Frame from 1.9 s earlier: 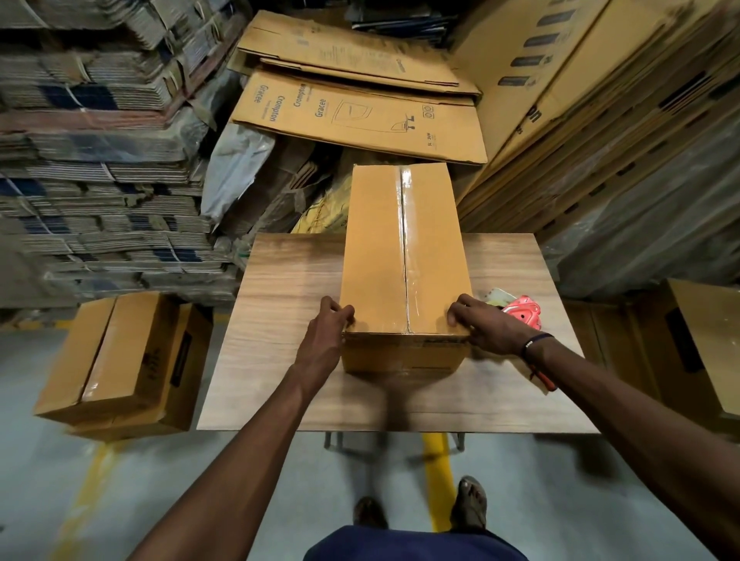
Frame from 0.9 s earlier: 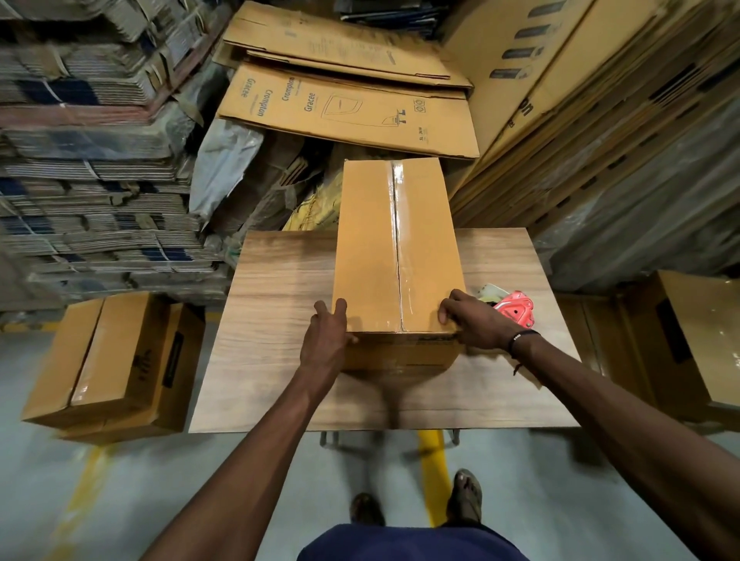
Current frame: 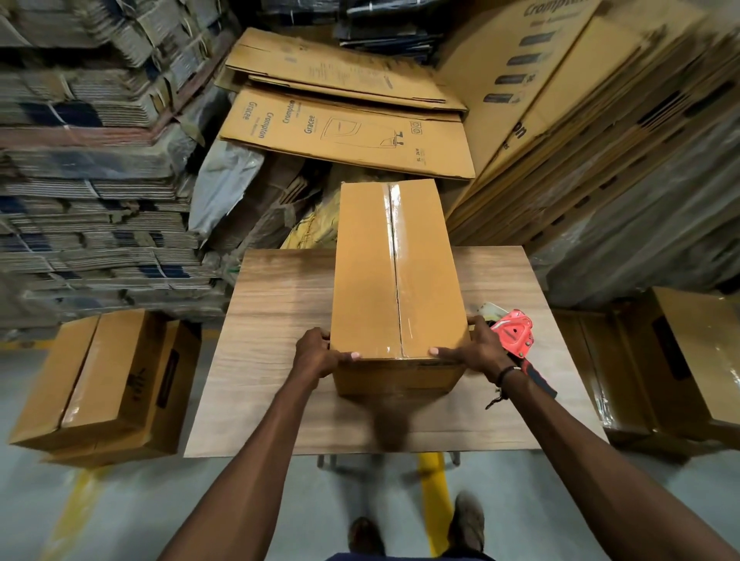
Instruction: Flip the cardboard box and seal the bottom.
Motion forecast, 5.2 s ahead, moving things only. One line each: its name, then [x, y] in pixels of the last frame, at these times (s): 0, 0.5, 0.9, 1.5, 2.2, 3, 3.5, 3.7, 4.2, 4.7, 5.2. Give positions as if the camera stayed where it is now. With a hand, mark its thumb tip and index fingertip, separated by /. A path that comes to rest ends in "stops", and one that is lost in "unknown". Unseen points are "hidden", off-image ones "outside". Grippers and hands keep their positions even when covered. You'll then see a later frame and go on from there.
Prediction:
long taped cardboard box: [397, 287] [398, 292] [394, 288] [366, 289] [330, 297] [320, 296] [338, 294] [340, 297] [349, 288] [360, 293] [378, 278]
left hand: [360, 359]/[333, 343] [359, 315]/[339, 313] [354, 260]/[338, 264] [324, 265]/[312, 252] [286, 274]/[274, 252] [277, 299]/[254, 279] [269, 284]/[245, 257] [262, 286]/[237, 259] [277, 322]/[267, 299] [304, 335]/[290, 320] [336, 327]/[325, 312]
right hand: [434, 354]/[462, 326] [441, 311]/[462, 302] [437, 275]/[454, 270] [403, 255]/[418, 244] [309, 312]/[347, 282] [359, 343]/[344, 282] [353, 301]/[368, 279] [329, 317]/[365, 295] [396, 293]/[409, 274] [389, 341]/[415, 328] [423, 304]/[440, 287]

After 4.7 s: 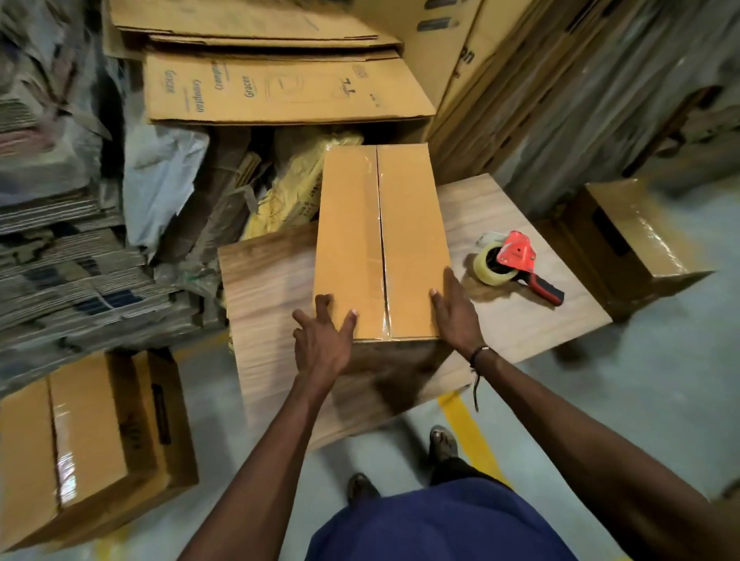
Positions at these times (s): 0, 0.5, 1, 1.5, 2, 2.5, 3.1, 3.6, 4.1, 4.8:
long taped cardboard box: [382, 254] [390, 236] stops
red tape dispenser: [512, 261] [512, 261] [503, 264] [487, 269] [493, 200] [431, 201] [377, 261] [399, 262] [396, 276] [395, 284]
left hand: [355, 310]/[330, 301] [381, 293]/[361, 283] [505, 230]/[503, 226] [485, 243]/[489, 244] [485, 226]/[489, 230] [459, 242]/[462, 232] [396, 298]/[396, 296] [348, 309]/[358, 320] [350, 314]/[358, 326] [367, 320]/[369, 332]
right hand: [435, 290]/[449, 272] [450, 247]/[455, 227] [534, 272]/[546, 258] [522, 272]/[531, 274] [563, 179]/[558, 218] [506, 176]/[509, 220] [447, 231]/[458, 278] [457, 238]/[479, 283] [456, 254]/[457, 276] [454, 263]/[450, 259]

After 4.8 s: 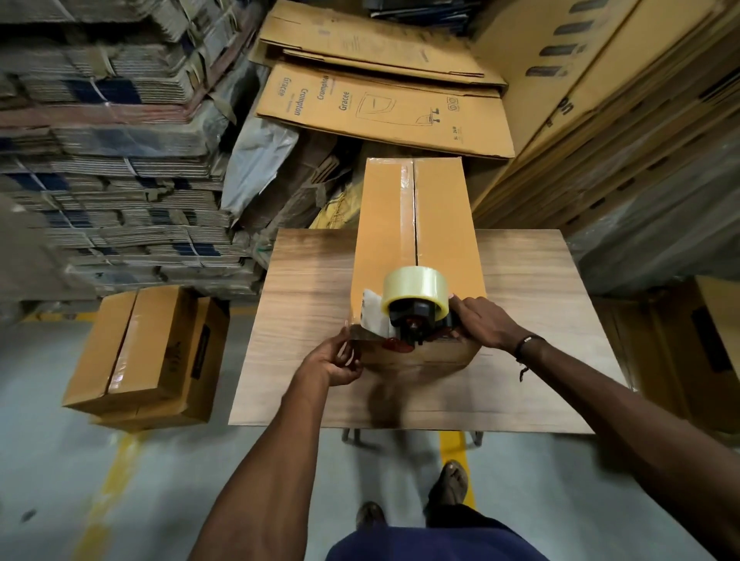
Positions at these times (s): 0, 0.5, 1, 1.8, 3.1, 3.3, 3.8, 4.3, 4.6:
red tape dispenser: [412, 308] [406, 298] [455, 301] [488, 305] [516, 311] [510, 308] [508, 307] [531, 322] [527, 301]
left hand: [356, 326]/[356, 338] [365, 322]/[352, 316] [372, 317]/[353, 316] [452, 318]/[430, 284] [474, 302]/[469, 300] [479, 300]/[479, 311] [478, 297]/[476, 298] [485, 306]/[486, 309] [486, 302]/[477, 302]
right hand: [456, 301]/[459, 297] [443, 285]/[460, 329] [498, 308]/[499, 306] [532, 314]/[528, 299] [568, 292]/[567, 316] [556, 288]/[558, 312] [547, 279]/[563, 312] [571, 302]/[589, 330] [566, 300]/[580, 330]

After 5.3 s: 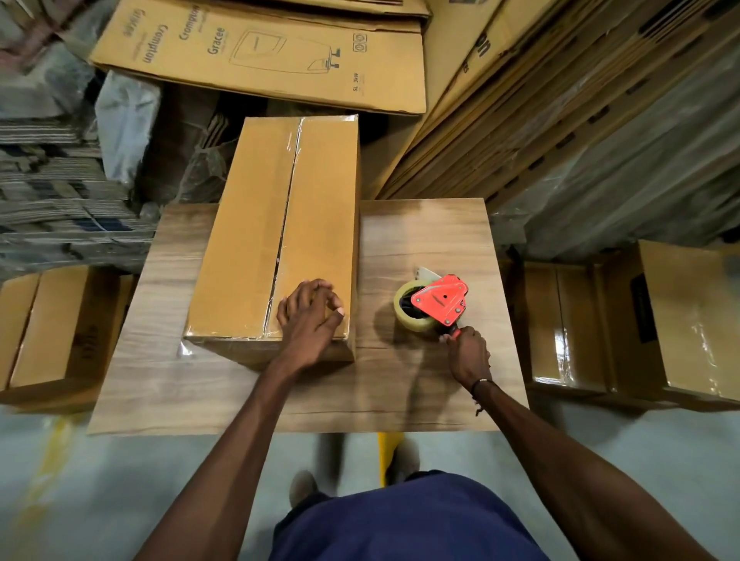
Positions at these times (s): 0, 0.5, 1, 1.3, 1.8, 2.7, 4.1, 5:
long taped cardboard box: [281, 241] [281, 241] [274, 241] [274, 243] [260, 250] stops
left hand: [339, 311]/[338, 305] [336, 309]/[340, 304] [312, 317]/[331, 291] [307, 315]/[324, 299] [252, 335]/[255, 329] [260, 353]/[260, 329] [170, 363]/[208, 320] [188, 341]/[205, 320]
right hand: [447, 339]/[457, 344] [453, 353]/[460, 345] [353, 271]/[347, 268] [358, 277]/[341, 286] [277, 334]/[275, 325] [284, 350]/[277, 320] [350, 350]/[320, 318] [344, 343]/[320, 318]

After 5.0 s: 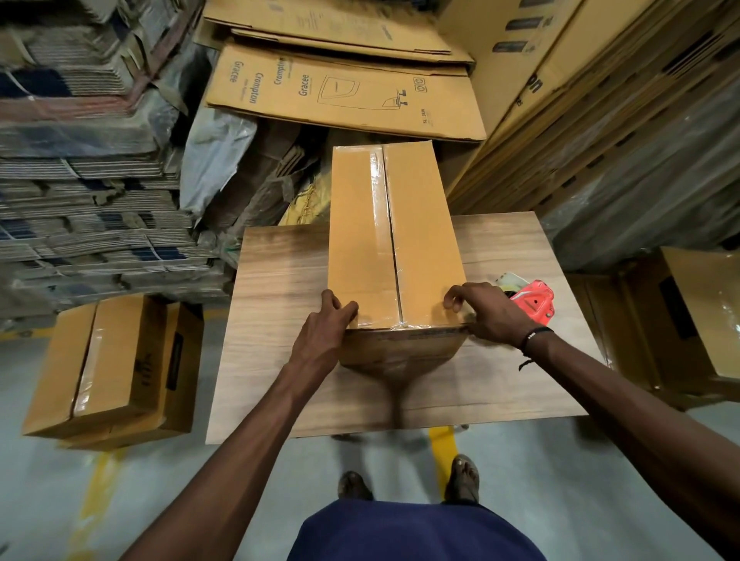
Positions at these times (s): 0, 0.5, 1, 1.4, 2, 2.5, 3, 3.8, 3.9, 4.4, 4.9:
long taped cardboard box: [393, 254] [396, 254] [393, 251] [395, 254] [394, 250] [394, 240] [398, 220] outside outside outside outside
left hand: [336, 335]/[351, 315] [343, 333]/[353, 313] [399, 318]/[328, 300] [369, 324]/[330, 305] [351, 282]/[341, 275] [357, 217]/[346, 220] [351, 194]/[335, 197] [720, 275]/[679, 225] outside outside outside
right hand: [473, 331]/[450, 309] [474, 326]/[448, 310] [411, 312]/[457, 296] [431, 320]/[463, 299] [448, 286]/[452, 278] [436, 208]/[440, 224] [448, 193]/[451, 195] outside outside outside outside

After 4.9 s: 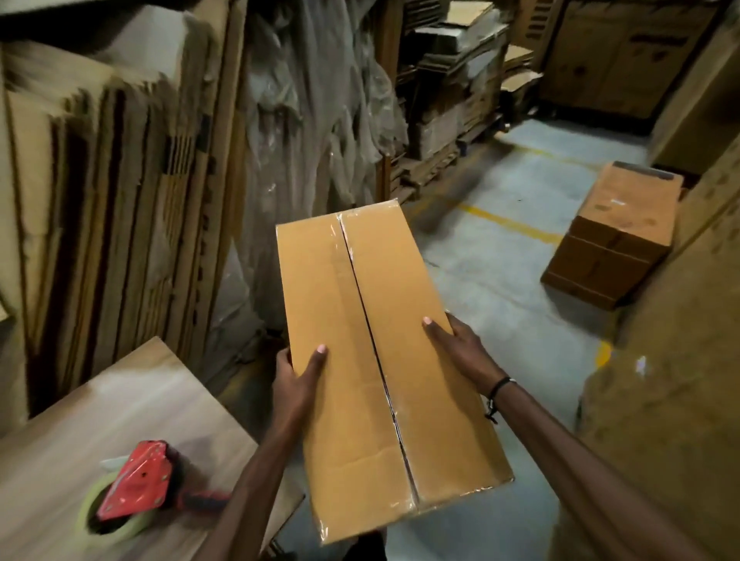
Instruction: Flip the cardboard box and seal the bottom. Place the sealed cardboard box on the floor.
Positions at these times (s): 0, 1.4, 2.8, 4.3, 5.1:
long taped cardboard box: [379, 368] [331, 335] [333, 286] hidden hidden
left hand: [320, 345]/[295, 344] [311, 339]/[303, 345] [290, 285]/[280, 289] unknown
right hand: [427, 316]/[426, 312] [351, 316]/[357, 317] [339, 250]/[333, 249] outside unknown

